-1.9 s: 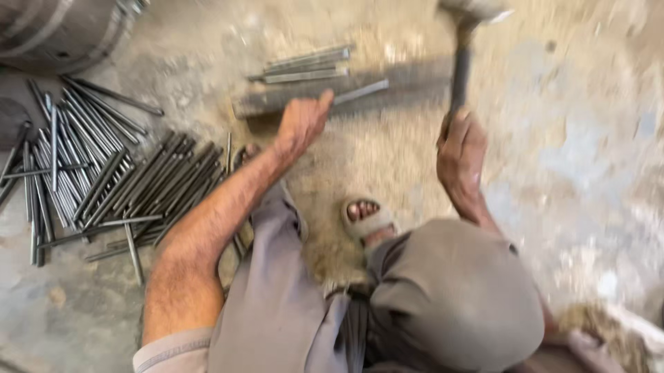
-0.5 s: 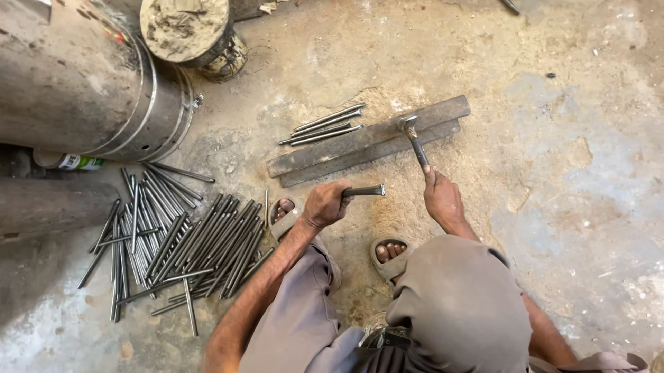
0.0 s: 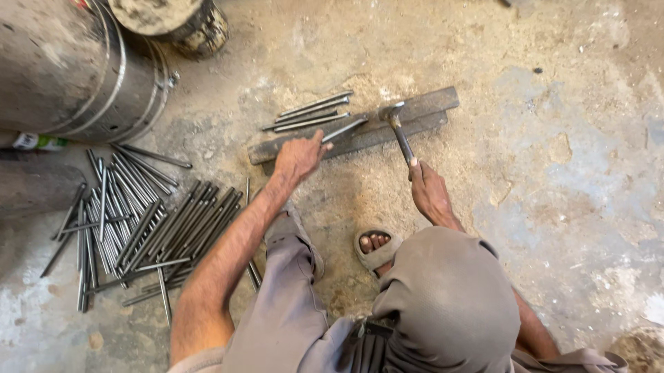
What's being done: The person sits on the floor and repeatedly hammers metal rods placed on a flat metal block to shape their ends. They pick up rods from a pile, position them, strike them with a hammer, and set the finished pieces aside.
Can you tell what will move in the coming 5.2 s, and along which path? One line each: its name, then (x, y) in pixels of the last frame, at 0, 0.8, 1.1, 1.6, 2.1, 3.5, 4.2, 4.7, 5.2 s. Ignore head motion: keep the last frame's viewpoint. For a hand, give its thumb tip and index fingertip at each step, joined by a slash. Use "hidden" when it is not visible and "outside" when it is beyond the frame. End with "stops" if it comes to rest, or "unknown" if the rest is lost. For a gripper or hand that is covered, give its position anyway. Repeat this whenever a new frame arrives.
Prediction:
hammer: (403, 141) (389, 142) (412, 109) (389, 138) (388, 140) (394, 138) (406, 137) (410, 136) (420, 133)
short steel rod: (336, 134) (335, 136) (338, 133) (339, 163) (341, 147) (336, 141) (326, 177) (311, 104) (314, 96)
left hand: (324, 144)/(312, 140) (316, 144)/(312, 139) (322, 149)/(317, 143) (328, 171)/(322, 166) (324, 162)/(317, 163) (317, 153)/(316, 147) (328, 177)/(324, 171) (313, 109)/(304, 95) (213, 202)/(199, 193)
right hand: (414, 160)/(413, 178) (406, 152)/(408, 166) (414, 145)/(411, 165) (400, 157)/(403, 169) (398, 159)/(400, 174) (405, 162)/(410, 179) (414, 155)/(417, 167) (419, 157)/(421, 165) (428, 150)/(431, 175)

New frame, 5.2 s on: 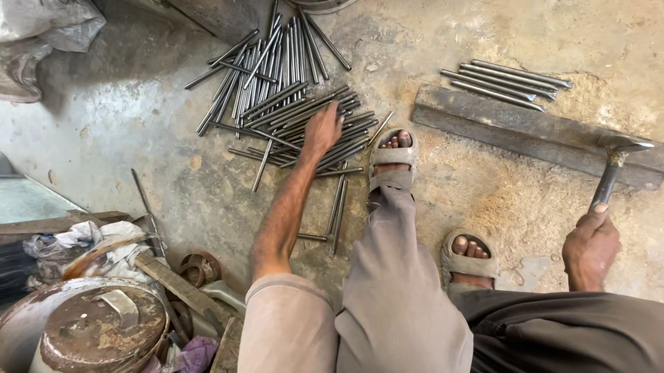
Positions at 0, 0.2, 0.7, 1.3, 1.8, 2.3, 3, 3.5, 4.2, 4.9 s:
hammer: (606, 181) (606, 186) (604, 184) (591, 176) (588, 177) (590, 177) (589, 177) (595, 173) (633, 151) outside
short steel rod: hidden hidden (346, 102) (505, 113) (486, 37) (484, 124) (511, 128) (511, 120) (509, 125) (507, 129)
left hand: (346, 117)/(340, 100) (345, 141)/(344, 118) (355, 116)/(349, 96) (487, 114)/(489, 106) (497, 47)/(499, 46) (481, 138)/(482, 120) (502, 130)/(493, 127) (491, 124)/(487, 118) (489, 127)/(476, 123) (486, 132)/(473, 128)
right hand: (601, 204)/(577, 229) (602, 206)/(578, 231) (597, 206)/(578, 224) (585, 202)/(572, 209) (583, 202)/(567, 214) (585, 202)/(569, 213) (585, 202)/(567, 213) (592, 199)/(564, 218) (624, 189)/(591, 205) (662, 217)/(624, 218)

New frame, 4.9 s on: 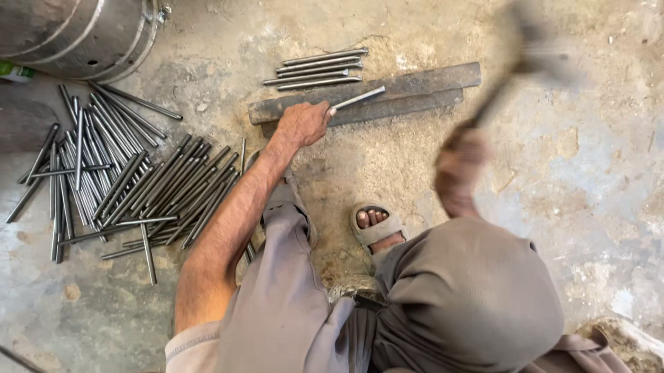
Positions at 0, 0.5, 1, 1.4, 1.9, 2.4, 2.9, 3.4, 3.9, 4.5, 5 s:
hammer: (494, 93) (420, 114) (410, 115) (476, 94) (410, 116) (394, 112) (414, 123) (397, 119) (425, 104) (411, 101) (390, 120)
short steel rod: (345, 104) (345, 101) (347, 103) (349, 104) (341, 106) (343, 105) (329, 143) (337, 107) (341, 106) (337, 109) (336, 110)
left hand: (331, 114)/(321, 116) (331, 116)/(324, 104) (333, 113)/(323, 112) (333, 116)/(321, 116) (332, 115)/(321, 114) (333, 120)/(324, 117) (327, 144)/(324, 142) (326, 118)/(314, 119) stops
right hand: (461, 129)/(446, 138) (430, 139)/(420, 159) (418, 133)/(412, 157) (455, 119)/(453, 121) (422, 134)/(424, 155) (407, 130)/(407, 148) (425, 146)/(421, 164) (407, 140)/(406, 154) (428, 131)/(419, 145) (422, 132)/(421, 147) (410, 139)/(410, 152)

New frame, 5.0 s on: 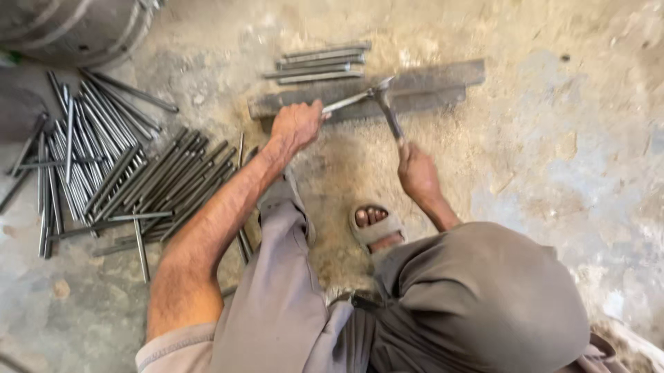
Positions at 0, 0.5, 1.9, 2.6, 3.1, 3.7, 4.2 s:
hammer: (391, 117) (391, 112) (401, 119) (410, 119) (410, 122) (414, 123) (421, 120)
short steel rod: (336, 106) (333, 106) (348, 108) (343, 110) (338, 135) (289, 62) (316, 28)
left hand: (326, 115)/(312, 114) (327, 115)/(312, 113) (332, 122)/(319, 122) (334, 124)/(319, 122) (329, 141)/(324, 140) (316, 66)/(305, 50) (212, 132)/(203, 127)
right hand: (412, 137)/(411, 151) (403, 130)/(406, 147) (413, 141)/(412, 158) (416, 147)/(416, 158) (418, 145)/(417, 156) (422, 145)/(421, 157) (427, 140)/(426, 161)

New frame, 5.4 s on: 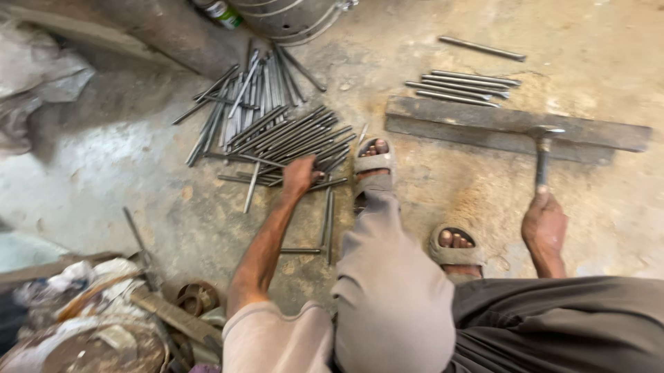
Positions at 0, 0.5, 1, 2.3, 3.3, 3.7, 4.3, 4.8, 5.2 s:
hammer: (543, 166) (540, 167) (540, 167) (537, 147) (592, 152) outside (541, 162) (558, 129) (541, 151)
short steel rod: (313, 178) (442, 90) (464, 99) (467, 127) stops
left hand: (324, 171)/(315, 155) (451, 98)/(443, 90) (452, 127)/(445, 117) (446, 132)/(440, 128) (442, 129)/(434, 129) (440, 134)/(433, 132) (446, 131)/(437, 122) stops
right hand: (542, 189)/(532, 207) (541, 188)/(533, 201) (541, 192)/(527, 214) (545, 173)/(536, 194) (560, 165)/(548, 180) (605, 168)/(611, 158) (547, 184)/(532, 207) (569, 166)/(548, 191) (551, 177)/(537, 197)

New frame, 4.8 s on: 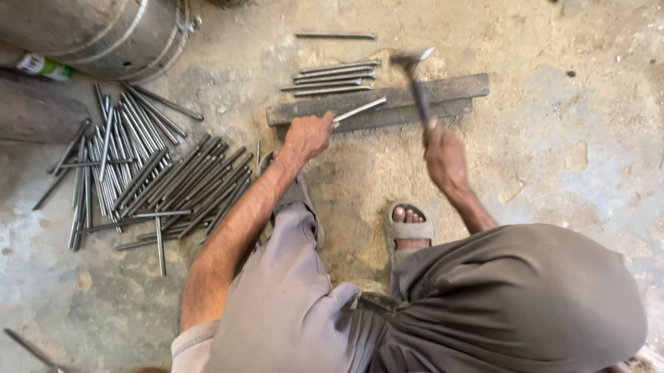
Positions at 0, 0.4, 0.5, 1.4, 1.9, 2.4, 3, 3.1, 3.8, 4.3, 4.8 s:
hammer: (420, 95) (416, 117) (449, 93) (417, 121) (402, 130) (412, 125) (416, 93) (413, 103) (396, 129) (392, 131) (387, 126)
short steel rod: (351, 113) (350, 114) (349, 116) (343, 114) (344, 118) (346, 118) (342, 118) (342, 118) (339, 118) (339, 159) (326, 121)
left hand: (337, 124)/(326, 123) (335, 123)/(327, 120) (336, 127)/(326, 126) (325, 126)/(323, 116) (331, 129)/(320, 127) (327, 127)/(317, 129) (331, 127)/(320, 127) (332, 129)/(321, 129) (326, 130)/(317, 127) (335, 162)/(329, 161) (321, 135)/(312, 120)
right hand: (439, 125)/(432, 151) (431, 137)/(428, 158) (452, 134)/(441, 152) (428, 145)/(424, 167) (412, 150)/(414, 172) (425, 140)/(419, 160) (425, 128)/(420, 149) (421, 133)/(418, 149) (410, 149)/(413, 162) (403, 150)/(403, 163) (398, 141)/(396, 148)

